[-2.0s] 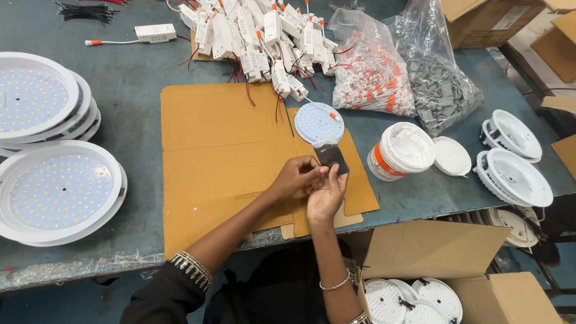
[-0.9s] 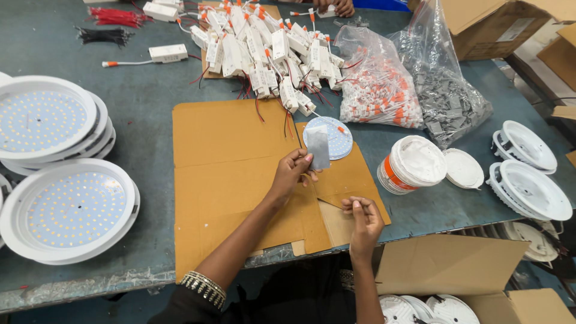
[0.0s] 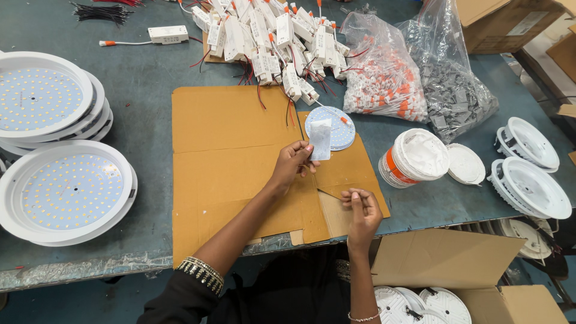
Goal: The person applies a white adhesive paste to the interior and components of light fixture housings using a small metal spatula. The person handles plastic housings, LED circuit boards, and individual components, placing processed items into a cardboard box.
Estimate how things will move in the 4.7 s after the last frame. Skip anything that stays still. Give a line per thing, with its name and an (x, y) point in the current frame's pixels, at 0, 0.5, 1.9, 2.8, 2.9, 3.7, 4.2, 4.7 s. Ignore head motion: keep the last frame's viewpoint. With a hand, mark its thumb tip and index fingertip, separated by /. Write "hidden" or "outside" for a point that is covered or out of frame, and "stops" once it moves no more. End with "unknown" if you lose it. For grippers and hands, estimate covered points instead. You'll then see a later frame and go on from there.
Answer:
small flat metal spatula: (320, 140) (324, 140) (331, 140) stops
left hand: (310, 145)/(314, 152) (313, 144)/(317, 151) (318, 145)/(323, 150) stops

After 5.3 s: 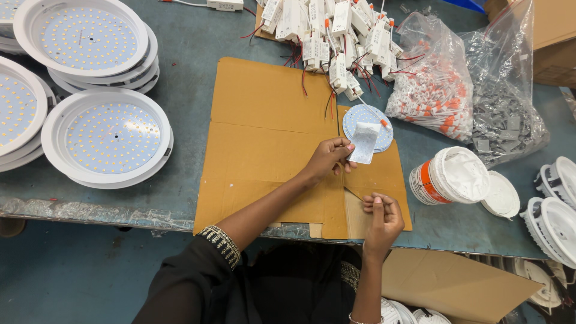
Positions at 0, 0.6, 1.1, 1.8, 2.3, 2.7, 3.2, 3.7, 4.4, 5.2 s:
small flat metal spatula: (364, 143) (364, 143) (366, 142) (367, 143) (368, 143) (368, 143) (369, 144) (369, 144) (369, 144) (308, 108)
left hand: (350, 144)/(354, 150) (351, 144)/(354, 150) (352, 144)/(355, 150) (353, 144)/(356, 150) (354, 145)/(357, 151) (354, 145)/(357, 151) (355, 145)/(357, 152) (356, 145)/(358, 151) (356, 145)/(358, 151) (290, 116)/(286, 122)
right hand: (379, 197)/(374, 194) (379, 198)/(374, 194) (380, 197)/(375, 195) (380, 198)/(375, 195) (380, 197)/(375, 195) (380, 197)/(375, 194) (380, 198)/(375, 195) (381, 198)/(376, 195) (381, 199)/(377, 195) (407, 286)/(411, 283)

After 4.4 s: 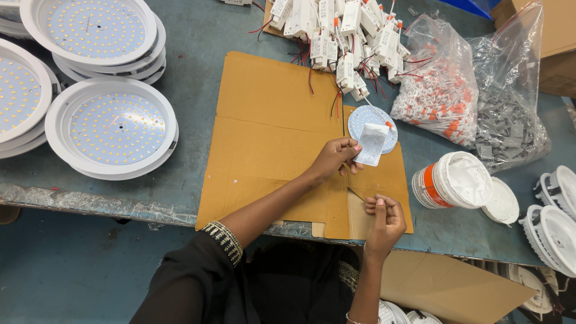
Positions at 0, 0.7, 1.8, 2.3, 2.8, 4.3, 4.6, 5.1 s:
small flat metal spatula: (372, 145) (312, 107) hidden (305, 111) (332, 126) (332, 132) (329, 127) (326, 132)
round white light fixture housing: hidden outside outside outside outside (342, 196) (341, 193) (339, 192)
left hand: (358, 146)/(360, 152) (294, 114)/(289, 119) unknown
right hand: (381, 200)/(377, 197) (403, 287)/(408, 285) outside outside outside (342, 234)/(338, 224) (337, 244)/(335, 227) (334, 252)/(335, 227)

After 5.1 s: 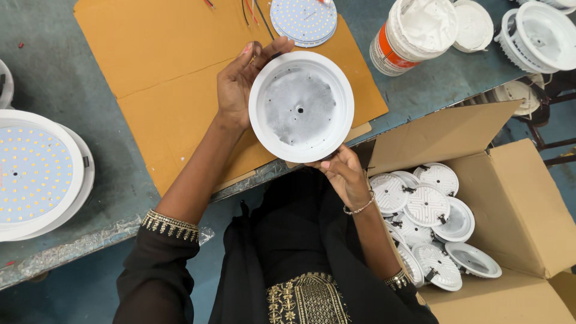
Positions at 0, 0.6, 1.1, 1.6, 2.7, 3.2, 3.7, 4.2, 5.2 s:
small flat metal spatula: (256, 45) (290, 55) (314, 59) (355, 72) (321, 109) (323, 111) (328, 121) (320, 105) (310, 83)
round white light fixture housing: (301, 107) (307, 113) (314, 112) (318, 109) (313, 107) (312, 110) (318, 105) (322, 104) (323, 102)
left hand: (249, 46)/(258, 55) (277, 61)/(282, 70) (299, 69)/(303, 72) (305, 66)/(306, 51) (291, 71)/(304, 67) (288, 70)/(303, 70) (295, 66)/(306, 62) (300, 62)/(313, 63) (292, 58)/(310, 60)
right hand: (325, 162)/(318, 138) (338, 146)/(336, 135) (303, 89)/(312, 77) (358, 83)/(364, 85) (337, 125)/(318, 103) (339, 129)/(320, 117) (351, 127)/(336, 121) (321, 114)/(320, 101) (307, 95)/(305, 79)

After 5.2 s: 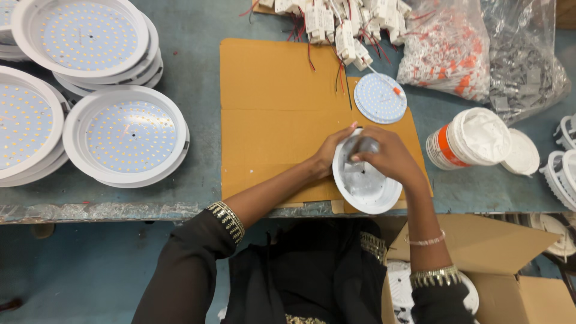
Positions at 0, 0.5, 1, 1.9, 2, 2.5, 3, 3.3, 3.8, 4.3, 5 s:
small flat metal spatula: (362, 151) (492, 155) (470, 142) (463, 133) (462, 131) (473, 129) (483, 132) (465, 139) (364, 158) (389, 171) (390, 149)
round white light fixture housing: (367, 171) (360, 171) (343, 160) (345, 160) (345, 159) (345, 159) (348, 159) (354, 159) (355, 162) (365, 166) (369, 165)
left hand: (350, 127)/(365, 133) (348, 129)/(366, 137) (330, 123)/(343, 123) (332, 124)/(344, 123) (332, 122)/(344, 122) (333, 122)/(345, 122) (336, 122)/(349, 122) (343, 124)/(357, 121) (342, 129)/(351, 121) (351, 141)/(365, 125) (365, 150)/(376, 127)
right hand: (355, 160)/(358, 147) (494, 158)/(503, 157) (469, 144)/(461, 135) (461, 129)/(468, 116) (459, 126)/(469, 113) (471, 119)/(481, 117) (489, 130)/(502, 124) (470, 144)/(468, 129) (361, 180)/(360, 158) (398, 173)/(392, 175) (384, 152)/(389, 149)

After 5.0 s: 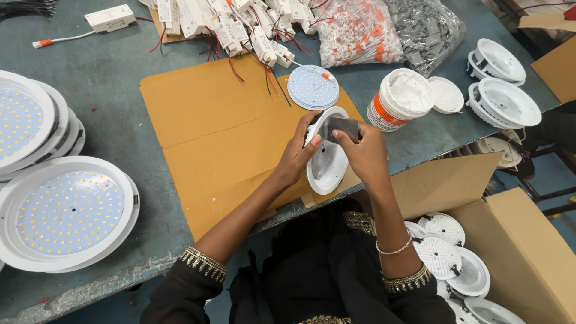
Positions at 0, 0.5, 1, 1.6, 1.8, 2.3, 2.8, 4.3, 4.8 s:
small flat metal spatula: (340, 130) (322, 154) (325, 177) (328, 162) (325, 183) (332, 141) (347, 149) (327, 154) (316, 180)
left hand: (317, 138)/(321, 113) (310, 130)/(314, 109) (300, 126)/(309, 112) (307, 138)/(308, 115) (307, 144)/(307, 119) (306, 144)/(304, 117) (304, 146)/(304, 120) (293, 133)/(299, 117) (292, 135)/(297, 118)
right hand: (336, 134)/(340, 129) (329, 159)/(315, 143) (339, 184)/(321, 179) (340, 173)/(333, 160) (323, 188)/(322, 174) (338, 144)/(336, 131) (342, 151)/(344, 153) (343, 168)/(330, 153) (330, 188)/(317, 173)

